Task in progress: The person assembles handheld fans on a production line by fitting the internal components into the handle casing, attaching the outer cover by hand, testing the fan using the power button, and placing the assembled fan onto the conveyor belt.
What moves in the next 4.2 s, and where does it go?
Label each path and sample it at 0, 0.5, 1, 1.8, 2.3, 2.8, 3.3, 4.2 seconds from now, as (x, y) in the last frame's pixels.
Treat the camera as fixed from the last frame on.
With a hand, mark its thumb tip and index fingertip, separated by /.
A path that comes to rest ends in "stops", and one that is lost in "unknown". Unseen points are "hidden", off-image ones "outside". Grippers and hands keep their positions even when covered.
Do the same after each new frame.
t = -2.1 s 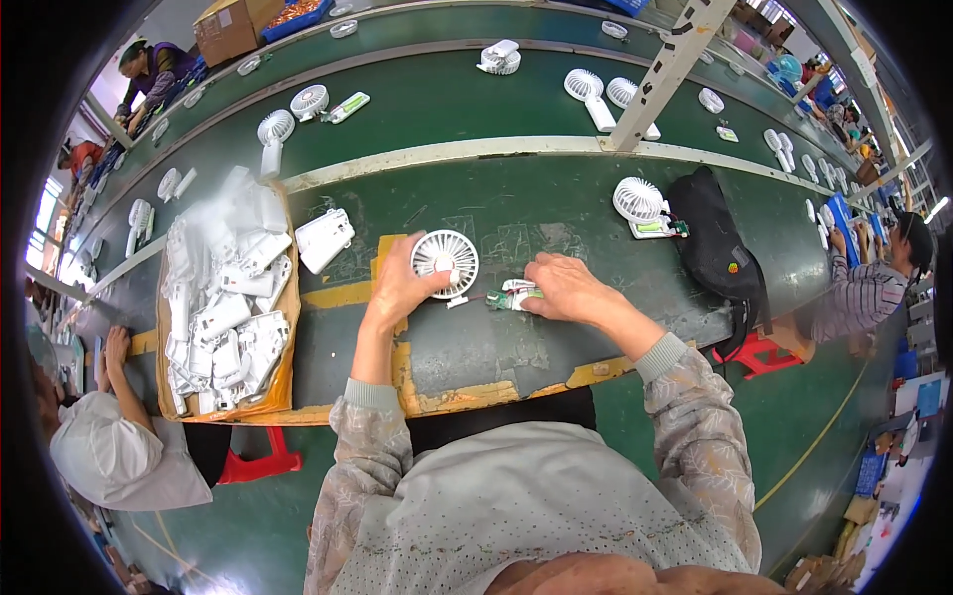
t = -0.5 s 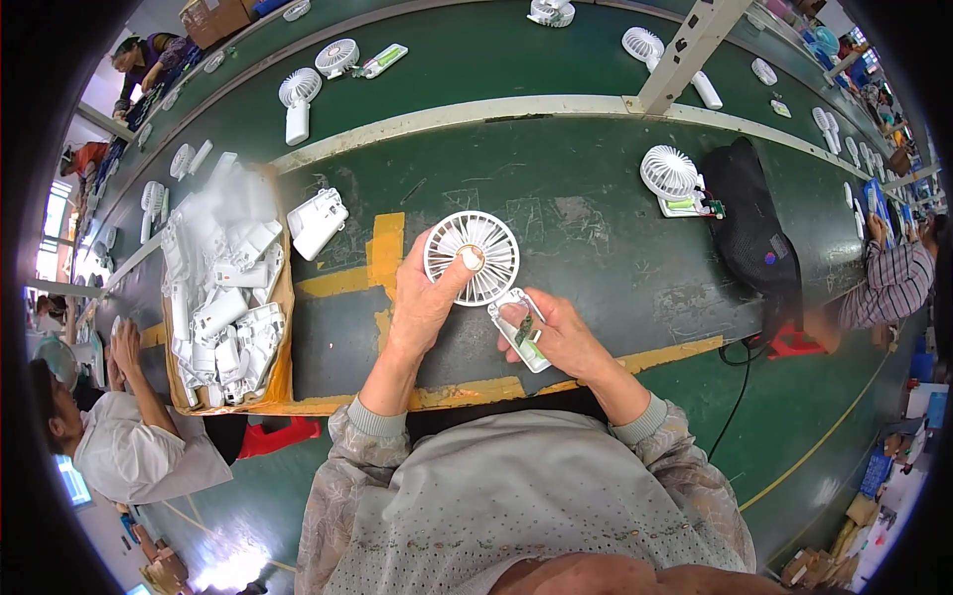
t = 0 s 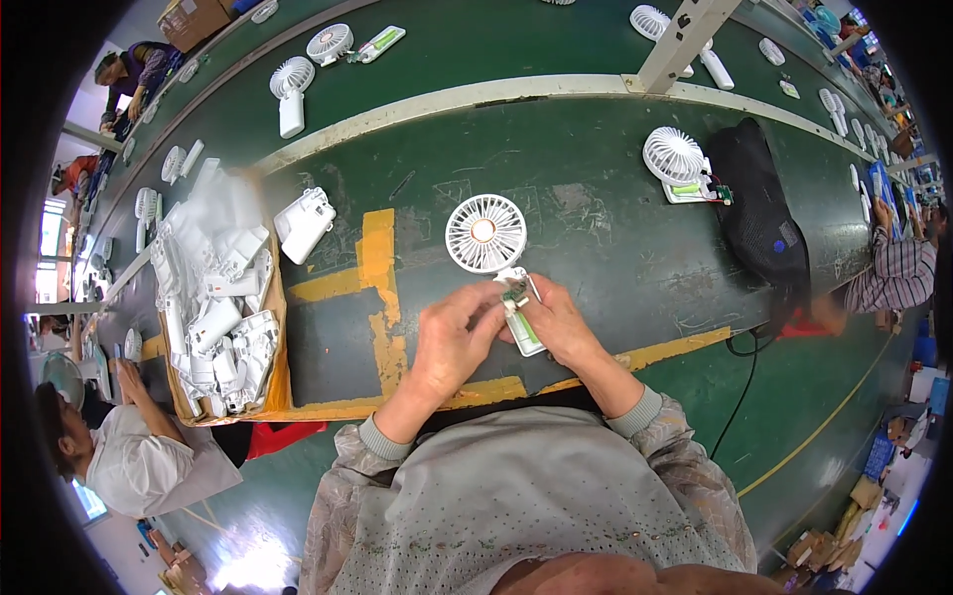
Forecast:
left hand: (506, 315)/(503, 293) (489, 302)/(493, 283) (479, 305)/(482, 300) (482, 307)/(486, 297) (490, 322)/(505, 292) (490, 312)/(508, 279) (506, 327)/(512, 314) (459, 297)/(462, 287)
right hand: (513, 285)/(501, 291) (510, 286)/(497, 289) (530, 268)/(499, 287) (522, 279)/(501, 291) (507, 312)/(496, 291) (509, 296)/(495, 296) (498, 277)/(488, 285) (514, 274)/(501, 274)

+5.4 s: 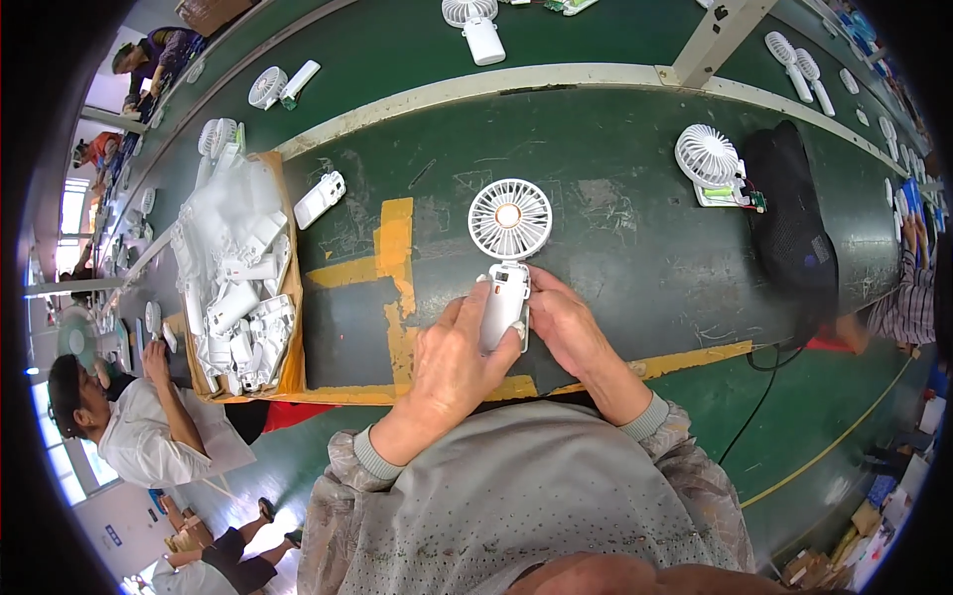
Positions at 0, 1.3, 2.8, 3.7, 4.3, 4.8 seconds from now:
white handheld fan: (509, 254) (503, 262) (541, 252) (520, 242) stops
white plastic handle cover: (505, 306) (498, 311) (526, 307) (529, 295) (524, 290) (430, 244)
left hand: (509, 336)/(480, 285) (506, 339)/(483, 295) (529, 332)/(529, 328) (519, 184)/(497, 167) (521, 289)/(481, 242) (456, 276)/(437, 238)
right hand: (529, 295)/(506, 269) (518, 316)/(499, 268) (527, 292)/(516, 260) (501, 278)/(507, 254) (513, 259)/(510, 253) (527, 261)/(509, 255)

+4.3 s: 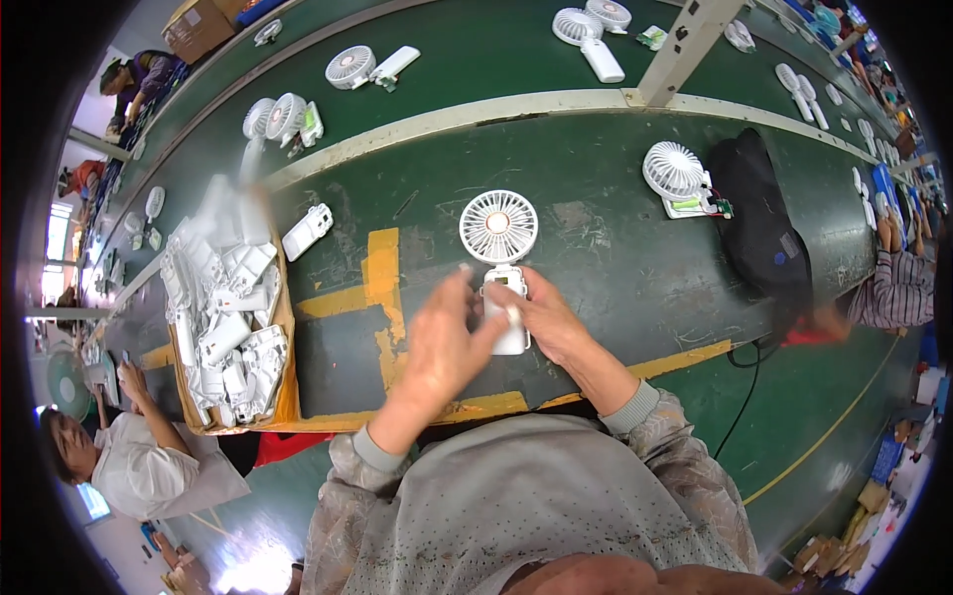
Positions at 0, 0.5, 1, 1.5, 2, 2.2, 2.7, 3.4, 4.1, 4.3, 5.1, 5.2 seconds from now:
white handheld fan: (502, 262) (497, 267) (493, 259) (490, 264) (491, 263) (494, 261) (503, 254) (503, 255) (499, 260) (507, 262) (512, 259) (494, 235)
white plastic handle cover: (506, 311) (414, 272) (380, 251) (380, 251) (381, 250) (385, 255) (487, 307) (494, 309) (497, 310) (498, 315) (503, 310) (475, 286)
left hand: (504, 310)/(463, 268) (441, 302)/(422, 265) (484, 293)/(485, 289) (480, 292)/(482, 290) (409, 269)/(375, 244) (398, 276)/(364, 263) (491, 345)/(455, 295) (499, 348)/(467, 302) (503, 342)/(477, 314) (509, 336)/(506, 334) (508, 326)/(516, 319) (474, 297)/(490, 291)
right hand: (494, 282)/(490, 277) (507, 283)/(490, 279) (499, 305)/(489, 285) (506, 289)/(492, 282) (507, 281)/(487, 281) (506, 282)/(486, 281) (510, 301)/(484, 276) (511, 325)/(478, 277) (499, 298)/(487, 281) (509, 305)/(493, 279) (513, 297)/(502, 270) (518, 288)/(507, 262)

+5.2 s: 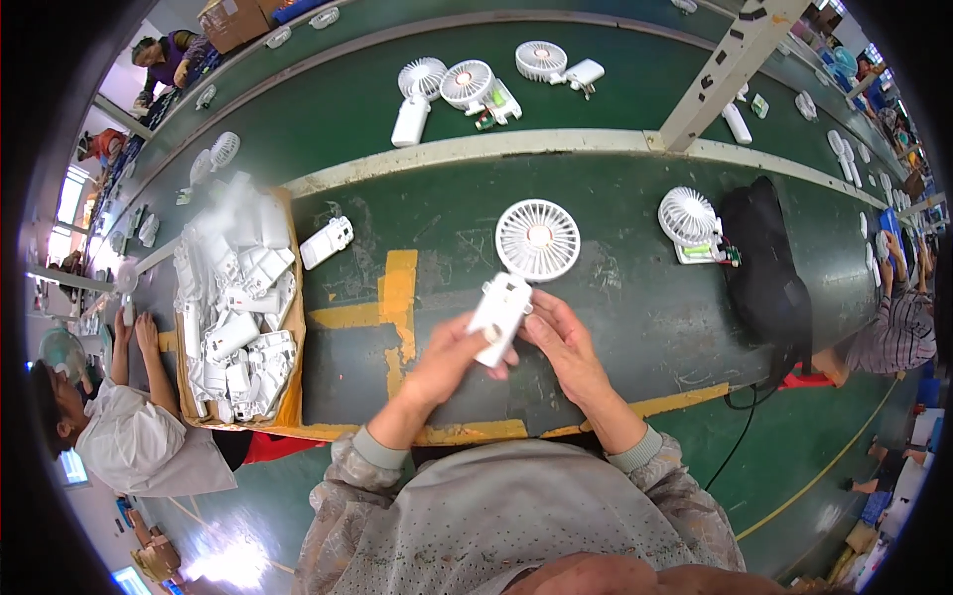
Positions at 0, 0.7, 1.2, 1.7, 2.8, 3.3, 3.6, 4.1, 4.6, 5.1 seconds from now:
white handheld fan: (521, 272) (392, 78) stops
white plastic handle cover: (499, 318) (382, 104) stops
white handheld fan with open handle: (476, 89) (476, 89) (539, 81) (573, 88) (500, 330) (505, 327) (523, 315) stops
left hand: (490, 326)/(505, 322) (427, 101)/(411, 109) (531, 96)/(498, 100) (520, 84)/(526, 84) (477, 303)/(488, 286) (488, 302)/(493, 289) (487, 331)/(475, 294) (502, 347)/(504, 333) (490, 345)/(493, 338) (496, 341)/(499, 337)
right hand: (532, 322)/(524, 296) (543, 314)/(535, 303) (540, 314)/(531, 304) (570, 300)/(582, 270) (517, 349)/(506, 351) (515, 349)/(504, 348) (527, 331)/(513, 337) (527, 332)/(514, 336) (543, 313)/(515, 327) (539, 321)/(516, 327)

